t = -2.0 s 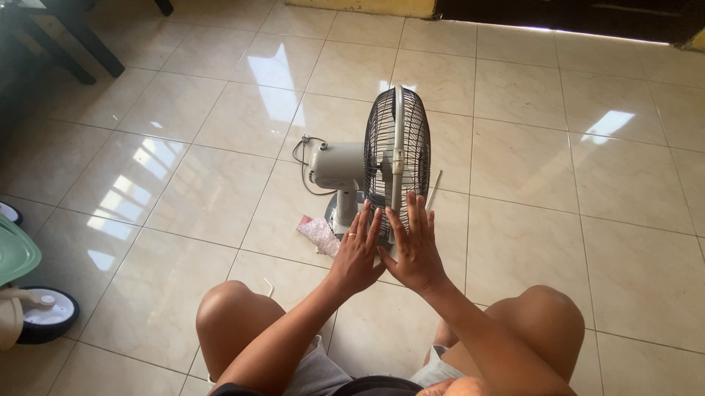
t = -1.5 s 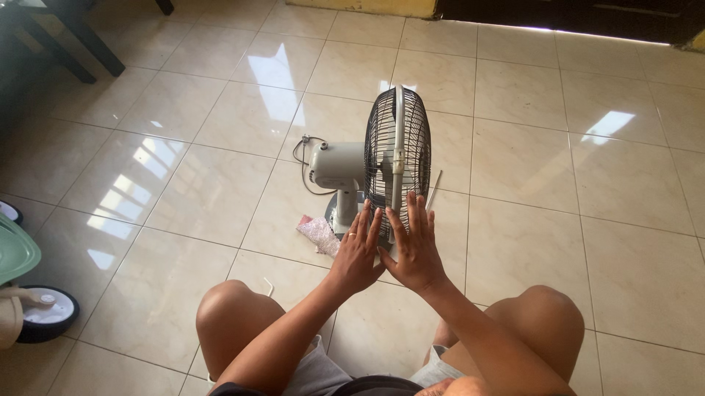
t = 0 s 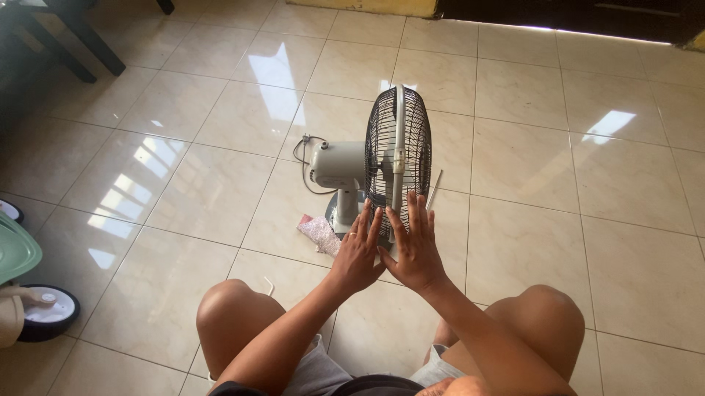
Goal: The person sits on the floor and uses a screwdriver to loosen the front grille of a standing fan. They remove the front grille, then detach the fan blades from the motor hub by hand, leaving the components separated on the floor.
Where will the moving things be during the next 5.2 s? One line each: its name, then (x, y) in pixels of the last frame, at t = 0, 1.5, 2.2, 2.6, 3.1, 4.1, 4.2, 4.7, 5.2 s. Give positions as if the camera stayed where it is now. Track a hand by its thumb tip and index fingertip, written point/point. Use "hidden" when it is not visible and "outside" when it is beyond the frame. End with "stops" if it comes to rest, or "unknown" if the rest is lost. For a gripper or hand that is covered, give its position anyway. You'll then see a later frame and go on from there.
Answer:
grey table fan with black wire grille: (378, 166) (378, 166) (378, 166) (378, 166) (378, 166) (362, 162) (356, 160) (317, 165) (322, 166)
long screwdriver with orange handle: (433, 196) (434, 200) (429, 214) (428, 225) (474, 154) (456, 135) (450, 131) (392, 121) (399, 119)
left hand: (385, 257)/(376, 207) (380, 197)/(372, 166) (379, 203)/(373, 165) (380, 206)/(369, 166) (377, 204)/(363, 170) (310, 159)/(293, 157) (302, 162)/(287, 160) (264, 182)/(247, 183) (275, 179)/(249, 187)
right hand: (378, 248)/(389, 205) (423, 223)/(424, 230) (421, 247)/(425, 245) (420, 246)/(423, 252) (443, 204)/(430, 209) (390, 216)/(415, 194) (387, 210)/(413, 191) (364, 202)/(381, 176) (370, 196)/(390, 179)

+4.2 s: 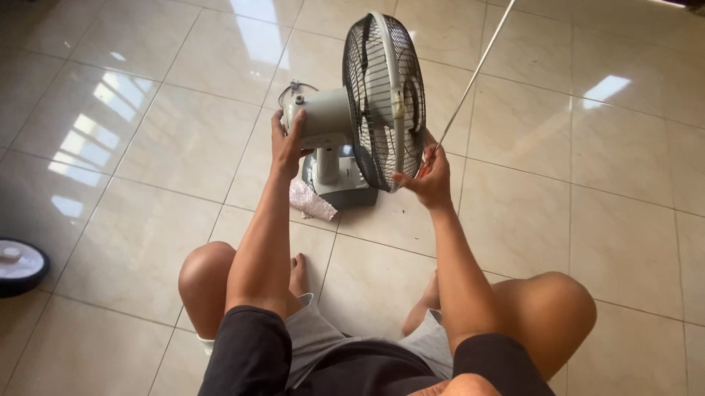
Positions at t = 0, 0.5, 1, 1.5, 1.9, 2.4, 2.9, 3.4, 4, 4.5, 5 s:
grey table fan with black wire grille: (359, 114) (317, 119) (322, 120) stops
long screwdriver with orange handle: (468, 88) (405, 73) (413, 71) (443, 111) (409, 180) (403, 182) (400, 180) (403, 184) stops
left hand: (302, 115)/(283, 111) (261, 136)/(239, 136) (271, 133)/(241, 141) (349, 87)/(349, 59) (359, 89)/(367, 84) (365, 91)/(368, 79) (350, 83)/(353, 67) (352, 82)/(360, 76) (352, 82)/(357, 70) (354, 83)/(354, 74) (355, 85)/(354, 79)
right hand: (392, 173)/(421, 152) (370, 164)/(389, 136) (376, 157)/(398, 139) (453, 178)/(444, 198) (442, 228)/(429, 239) (427, 230)/(414, 241) (424, 227)/(411, 239) (429, 237)/(415, 246) (429, 238)/(416, 249) (430, 237)/(416, 247) (436, 238)/(421, 246)

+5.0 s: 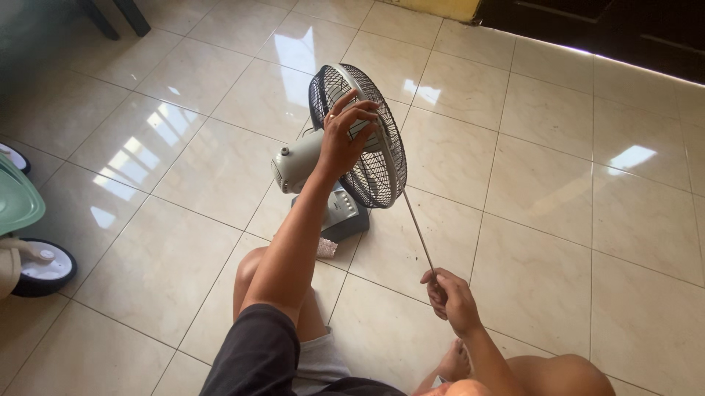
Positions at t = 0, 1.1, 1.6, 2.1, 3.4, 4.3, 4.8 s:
right hand: (441, 277)/(425, 283) (435, 273)/(431, 263) (440, 287)/(434, 258) (445, 279)/(433, 270) (445, 283)/(434, 271) (455, 283)/(444, 272) (448, 276)/(451, 265)

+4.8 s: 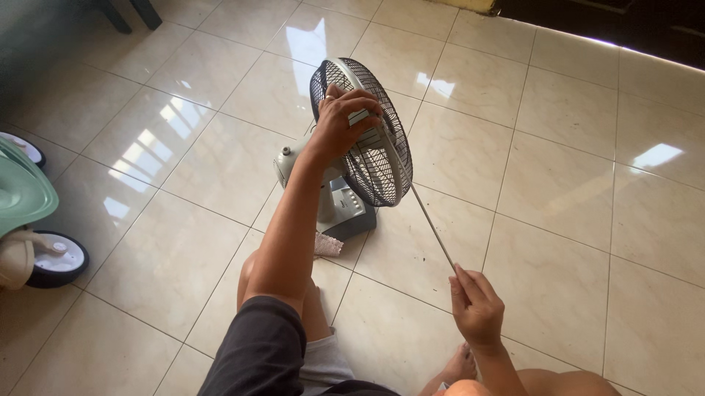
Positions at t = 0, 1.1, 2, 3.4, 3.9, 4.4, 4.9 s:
right hand: (452, 276)/(455, 265) (458, 281)/(446, 278) (462, 278)/(445, 290) (464, 276)/(469, 267) (469, 278)/(447, 275) (455, 276)/(459, 263) (471, 278)/(447, 282)

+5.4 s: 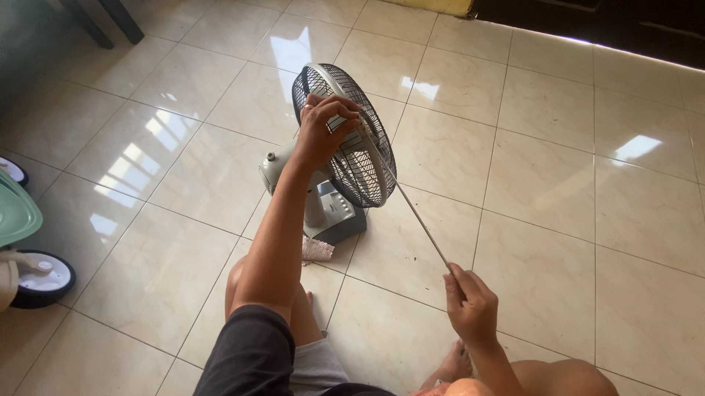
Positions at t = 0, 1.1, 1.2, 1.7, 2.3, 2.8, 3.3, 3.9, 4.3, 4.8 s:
right hand: (446, 274)/(449, 264) (446, 278)/(447, 268) (447, 277)/(447, 268) (449, 277)/(445, 265) (454, 272)/(440, 274) (456, 273)/(440, 285) (440, 275)/(446, 269) (461, 276)/(449, 275) (451, 276)/(459, 269) (456, 277)/(437, 284)

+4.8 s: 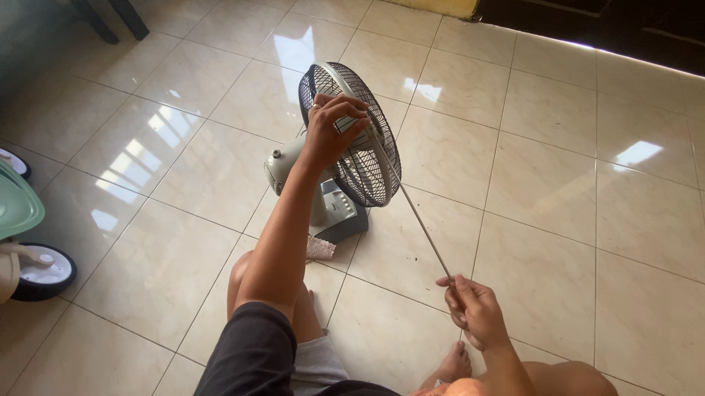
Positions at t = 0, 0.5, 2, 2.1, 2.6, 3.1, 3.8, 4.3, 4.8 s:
right hand: (459, 276)/(440, 284) (459, 279)/(463, 270) (469, 277)/(464, 269) (475, 275)/(457, 270) (460, 277)/(463, 270) (467, 275)/(450, 276) (468, 275)/(456, 273) (479, 274)/(469, 266) (456, 279)/(463, 271)

